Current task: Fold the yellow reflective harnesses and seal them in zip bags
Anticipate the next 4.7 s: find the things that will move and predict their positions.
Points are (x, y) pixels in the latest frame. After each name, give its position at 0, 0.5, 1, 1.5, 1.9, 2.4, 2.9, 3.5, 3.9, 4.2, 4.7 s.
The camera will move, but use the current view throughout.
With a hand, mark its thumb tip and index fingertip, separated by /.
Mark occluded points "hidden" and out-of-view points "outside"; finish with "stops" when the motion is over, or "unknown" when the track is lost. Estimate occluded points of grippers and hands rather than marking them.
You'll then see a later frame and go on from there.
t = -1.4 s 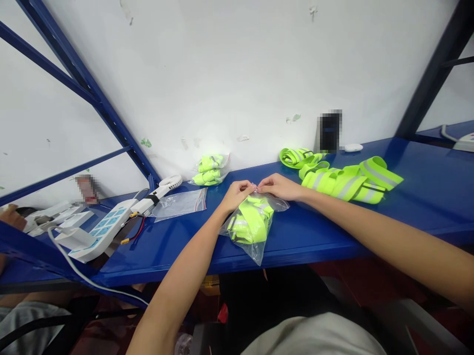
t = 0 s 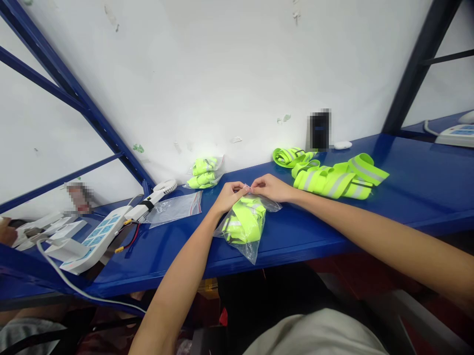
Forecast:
yellow harness packed in zip bag: (245, 222) (245, 221) (245, 223) (244, 221) (243, 220) (245, 222) (243, 223) (246, 175) (235, 168) stops
yellow reflective harness: (339, 178) (339, 178) (339, 178) (339, 178) (339, 178) (339, 178) (339, 178) (339, 178) (339, 178) (327, 182) (246, 200)
left hand: (252, 190)/(249, 193) (251, 189)/(249, 192) (253, 189)/(250, 193) (246, 189)/(246, 191) (249, 191)/(249, 194) (251, 192)/(249, 195) (248, 194)/(245, 196) (219, 171)/(230, 181) (230, 178)/(223, 191) (242, 185)/(232, 197) (233, 175)/(245, 183)
right hand: (251, 191)/(251, 195) (251, 192)/(251, 194) (250, 192)/(252, 195) (252, 192)/(254, 196) (252, 194)/(253, 198) (252, 193)/(253, 198) (263, 198)/(271, 202) (278, 153)/(277, 157) (261, 178)/(263, 183) (326, 183)/(323, 169) (267, 190)/(258, 176)

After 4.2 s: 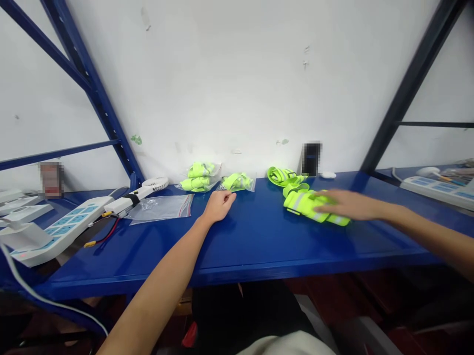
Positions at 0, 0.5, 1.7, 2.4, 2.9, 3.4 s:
yellow reflective harness: (315, 205) (244, 209) (240, 189) (254, 200) (281, 182) hidden
left hand: (236, 195)/(225, 205) (230, 184)/(239, 194) (225, 188)/(225, 186) (262, 196)/(261, 187) (227, 204)/(222, 201) (259, 207)/(279, 201)
right hand: (313, 206)/(311, 193) (260, 204)/(254, 190) (248, 204)/(251, 199) (256, 200)/(258, 203) (297, 179)/(295, 186) (262, 147)/(259, 168)

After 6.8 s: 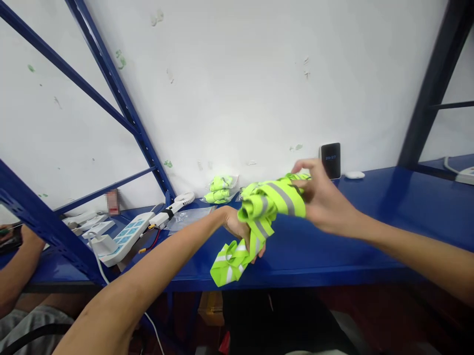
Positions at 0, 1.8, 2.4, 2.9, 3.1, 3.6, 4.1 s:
yellow reflective harness: (261, 215) (273, 198) (260, 239) (284, 176) (281, 190) (278, 242) (274, 229)
left hand: (258, 245)/(271, 233) (254, 237)/(256, 222) (244, 202)/(248, 201) (264, 216)/(264, 210) (266, 216)/(267, 218) (287, 231)/(281, 221) (283, 220)/(285, 214)
right hand: (281, 209)/(276, 183) (297, 184)/(289, 180) (277, 254)/(278, 259) (290, 177)/(288, 174) (294, 195)/(292, 193) (294, 238)/(288, 243) (285, 227)/(276, 232)

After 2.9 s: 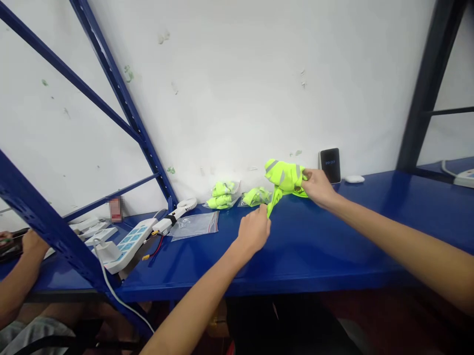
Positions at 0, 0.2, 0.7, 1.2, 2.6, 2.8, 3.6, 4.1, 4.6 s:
yellow reflective harness: (284, 180) (283, 193) (282, 245) (276, 233) (258, 220) (260, 224) (273, 202) (268, 194) (270, 190)
clear zip bag: hidden hidden hidden hidden hidden hidden (216, 201) (235, 209) (235, 209)
left hand: (266, 220)/(266, 214) (269, 220)/(269, 222) (290, 234)/(283, 224) (286, 223)/(288, 218) (247, 203)/(255, 202) (250, 205)/(255, 201) (222, 205)/(222, 210) (258, 203)/(261, 208) (261, 204)/(262, 204)
right hand: (291, 181)/(289, 178) (295, 199)/(293, 196) (297, 240)/(291, 246) (288, 230)/(279, 236) (255, 227)/(252, 217) (252, 224)/(254, 212) (272, 198)/(273, 192) (273, 187)/(273, 185) (275, 185)/(277, 182)

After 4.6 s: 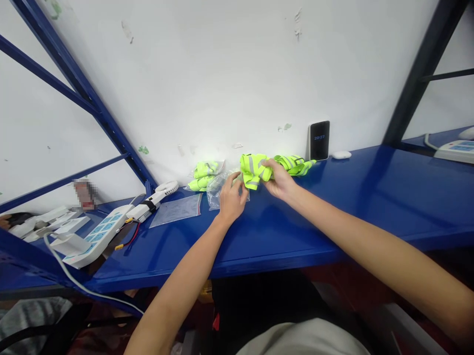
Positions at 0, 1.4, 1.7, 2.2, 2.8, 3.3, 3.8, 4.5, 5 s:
yellow reflective harness: (255, 170) (251, 182) (253, 182) (258, 180) (255, 181) (252, 187) (250, 188) (248, 187) (249, 193)
clear zip bag: (216, 192) (221, 182) (221, 184) (227, 183) (222, 191) (230, 193) (230, 195) (234, 192) (237, 195)
left hand: (245, 186)/(247, 185) (229, 177)/(233, 177) (235, 180)/(237, 180) (245, 184)/(245, 187) (250, 190)/(247, 190) (253, 205)/(243, 179) (253, 204)/(243, 177) (253, 202)/(244, 175) (254, 207)/(246, 179)
right hand: (260, 165)/(263, 161) (258, 178)/(260, 166) (257, 177)/(259, 167) (259, 174)/(264, 165) (253, 184)/(255, 169) (251, 191)/(249, 174) (249, 194)/(247, 175) (244, 195)/(244, 176) (251, 197)/(243, 183)

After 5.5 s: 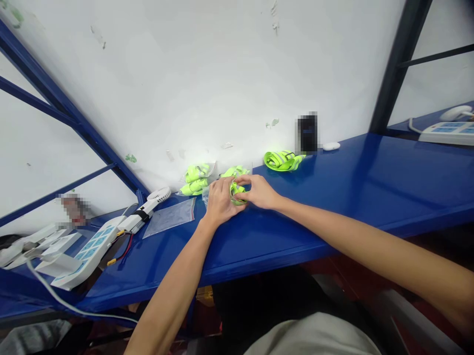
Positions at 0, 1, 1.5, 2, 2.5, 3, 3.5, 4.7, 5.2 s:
yellow reflective harness: (237, 191) (235, 193) (240, 196) (240, 197) (237, 195) (236, 191) (238, 212) (238, 226) (238, 226)
clear zip bag: (227, 195) (231, 194) (240, 196) (242, 197) (241, 194) (239, 190) (237, 209) (241, 222) (240, 223)
left hand: (242, 202)/(236, 180) (237, 199)/(237, 181) (256, 210)/(243, 176) (227, 186)/(233, 183) (227, 186)/(224, 188) (228, 186)/(228, 187) (226, 185)/(240, 196) (241, 190)/(241, 197) (243, 193)/(243, 195)
right hand: (236, 196)/(231, 185) (237, 196)/(231, 185) (246, 194)/(241, 187) (247, 202)/(243, 189) (252, 189)/(252, 182) (253, 170)/(253, 172) (244, 193)/(245, 190) (244, 194)/(246, 199) (243, 196)/(245, 201)

